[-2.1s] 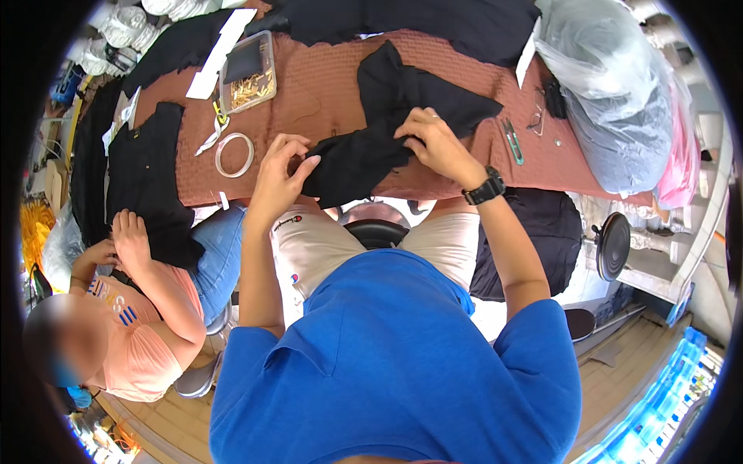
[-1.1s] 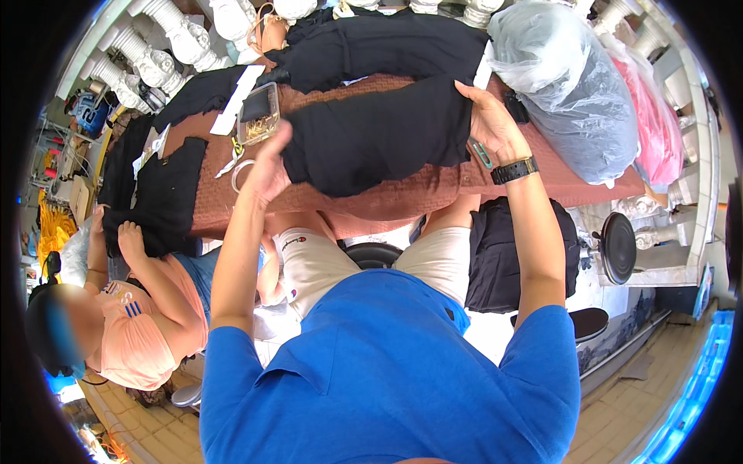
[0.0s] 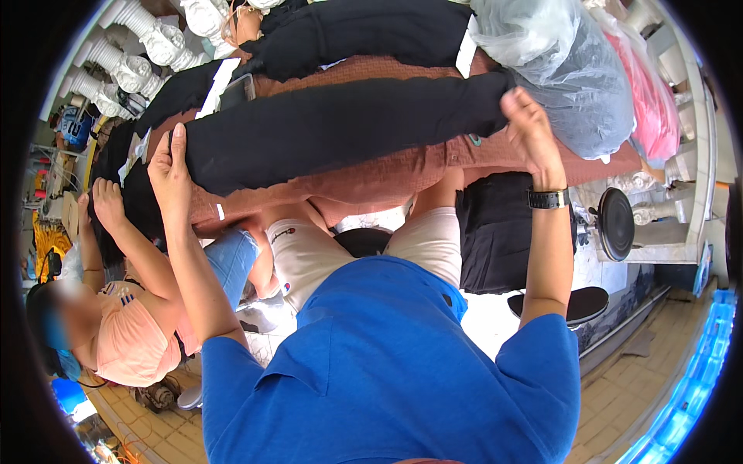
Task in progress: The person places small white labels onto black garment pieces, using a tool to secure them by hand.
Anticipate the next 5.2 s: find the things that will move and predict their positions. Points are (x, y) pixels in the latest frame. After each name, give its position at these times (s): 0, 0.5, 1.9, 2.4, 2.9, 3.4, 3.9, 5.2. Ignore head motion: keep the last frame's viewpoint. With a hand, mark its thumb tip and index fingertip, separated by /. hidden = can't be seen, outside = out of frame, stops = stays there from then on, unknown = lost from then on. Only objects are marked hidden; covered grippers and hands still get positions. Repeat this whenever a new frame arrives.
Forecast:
black garment piece: (346, 125) (353, 111) (350, 117) (346, 110) stops
left hand: (179, 128)/(193, 132) (188, 85)/(195, 77) (235, 191)/(238, 184) (338, 137)/(337, 128) (400, 134)/(399, 113) stops
right hand: (508, 94)/(501, 88) (513, 32)/(497, 31) (479, 161)/(481, 159) (424, 128)/(421, 121) (409, 123)/(408, 120) stops

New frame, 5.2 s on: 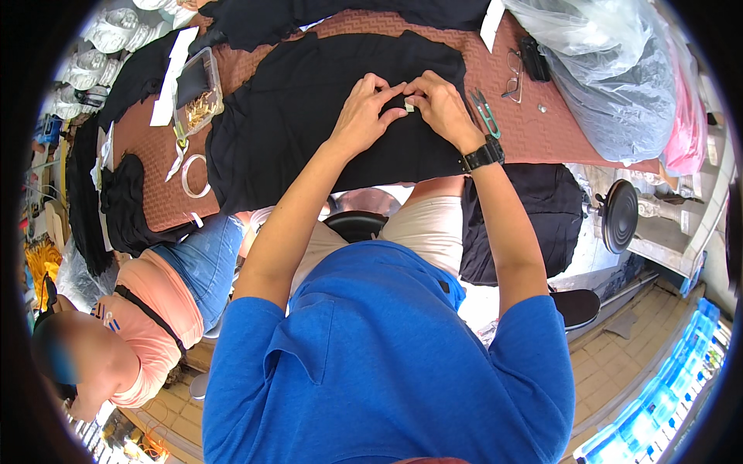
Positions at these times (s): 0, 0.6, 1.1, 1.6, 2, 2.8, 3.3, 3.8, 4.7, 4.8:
small white label: (410, 106) (411, 106) (410, 108) (409, 107) (408, 108) (351, 82) (217, 79) (225, 91) (222, 83) (221, 85)
left hand: (402, 114)/(404, 86) (403, 114)/(405, 88) (403, 113)/(407, 86) (402, 112)/(398, 95) (401, 115)/(401, 105) (370, 131)/(366, 108) (301, 149)/(293, 143) (301, 155)/(292, 153) stops
right hand: (412, 96)/(411, 94) (415, 97)/(417, 95) (418, 104)/(420, 100) (417, 99)/(414, 97) (419, 101)/(416, 99) (359, 79)/(363, 74) (222, 78)/(228, 73) (229, 92)/(232, 85) (222, 89)/(229, 83) (224, 90)/(231, 84)

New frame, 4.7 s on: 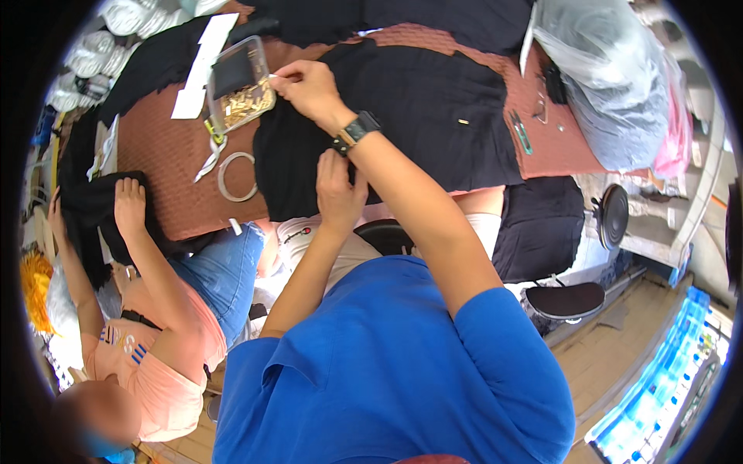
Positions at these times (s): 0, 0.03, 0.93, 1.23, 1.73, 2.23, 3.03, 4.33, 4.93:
black garment piece: (397, 118) (397, 118) (397, 118) (397, 118) (397, 118) (397, 118) (397, 118) (350, 128) (470, 195)
small white label: (273, 77) (271, 79) (270, 88) (267, 87) stops
left hand: (361, 166)/(352, 159) (361, 166)/(353, 159) (362, 163)/(353, 157) (363, 165)/(351, 155) (359, 155)/(354, 145) (448, 123)/(455, 111) (451, 117)/(449, 106) (327, 172)/(344, 153) (276, 181)/(313, 154)
right hand: (268, 84)/(275, 79) (270, 85)/(278, 80) (275, 86)/(280, 84) (270, 89)/(275, 82) (335, 95)/(344, 71) (477, 133)/(477, 120) (488, 126)/(495, 112) (378, 323)/(367, 287) (585, 132)/(572, 105)

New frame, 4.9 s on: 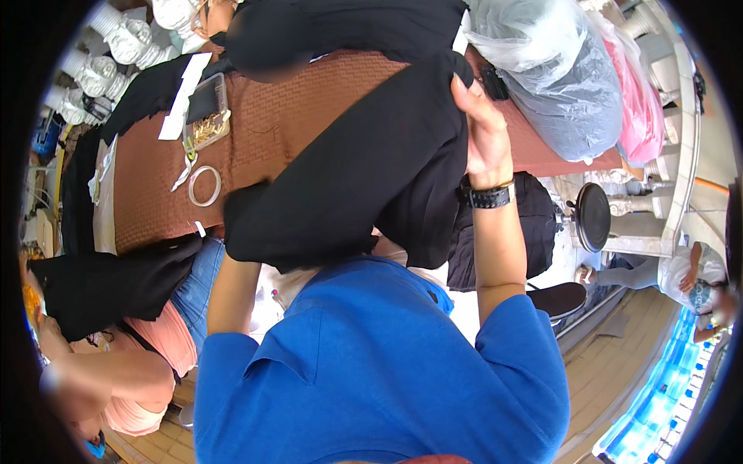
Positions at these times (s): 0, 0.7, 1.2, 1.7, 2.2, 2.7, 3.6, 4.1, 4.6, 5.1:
black garment piece: (366, 174) (337, 131) (337, 124) (330, 80) (345, 131) (351, 149) (523, 254) (536, 231) (517, 226) (500, 228)
left hand: (225, 181)/(254, 160) (192, 124)/(200, 115) (205, 94)/(205, 83) (159, 59)/(172, 59) (203, 194)/(207, 183) (247, 236)/(252, 223) (198, 219)/(202, 205) (481, 180)/(476, 182) (453, 280)/(454, 278) (448, 291)/(456, 287)
right hand: (457, 86)/(438, 67) (486, 63)/(464, 57) (519, 24)/(500, 17) (518, 5)/outside (525, 124)/(520, 113) (489, 174)/(487, 165) (662, 216)/(665, 202) (631, 198)/(629, 193) (585, 236)/(590, 232) (570, 250)/(578, 246)

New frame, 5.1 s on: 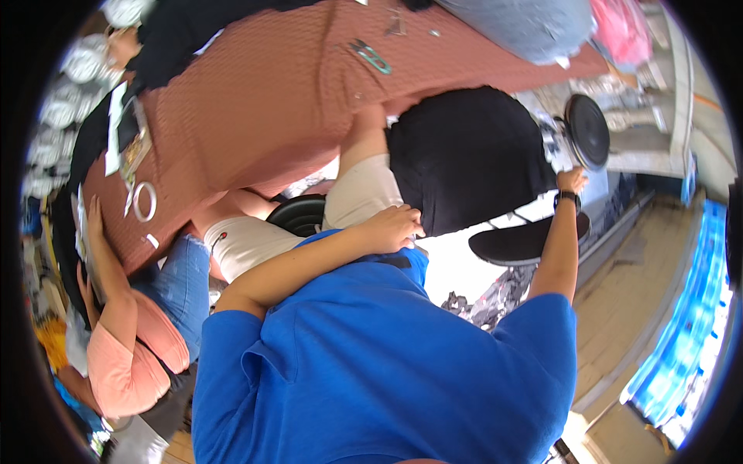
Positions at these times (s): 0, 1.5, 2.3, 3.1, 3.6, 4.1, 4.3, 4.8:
black garment piece: (467, 157) (458, 142) stops
black garment piece with neckline: hidden (217, 4) (188, 10) outside (211, 169) (249, 105) (251, 119) (187, 195)
left hand: (413, 240)/(422, 234) (218, 138)/(215, 140) (218, 126)/(216, 123) (183, 41)/(188, 26) (215, 156)/(234, 139) (198, 138)/(215, 125) (178, 162)/(204, 144) (95, 267)/(96, 237)
right hand: (566, 174)/(575, 168) (207, 35)/(197, 24) outside (92, 89)/(81, 91) (209, 69)/(211, 65) (320, 20)/(301, 29) (315, 72)/(312, 75) (440, 91)/(377, 44)

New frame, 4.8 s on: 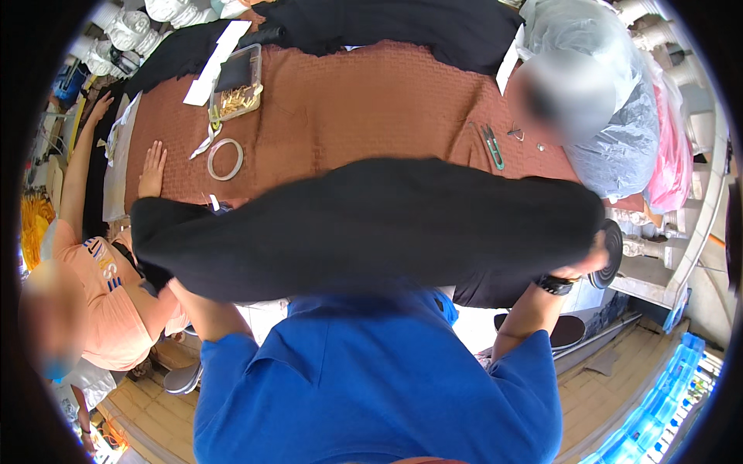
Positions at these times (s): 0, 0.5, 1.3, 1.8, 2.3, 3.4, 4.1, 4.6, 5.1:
black garment piece with neckline: (371, 226) (381, 21) (369, 159) (380, 173) (389, 149) (377, 147) (379, 168) (379, 161) (376, 150)
left hand: (152, 215)/(171, 183) (128, 74)/(179, 24) (263, 252)/(278, 255) (274, 237)/(274, 224) (332, 75)/(337, 67) (283, 208)/(275, 194) (271, 243)/(268, 238) (318, 74)/(310, 67) (307, 55)/(299, 58)
right hand: (572, 245)/(547, 185) (605, 53)/(590, 32) (466, 211)/(464, 196) (479, 201)/(490, 186) (454, 85)/(460, 75) (487, 194)/(490, 195) (493, 208)/(494, 212) (453, 88)/(459, 85) (448, 66)/(451, 66)

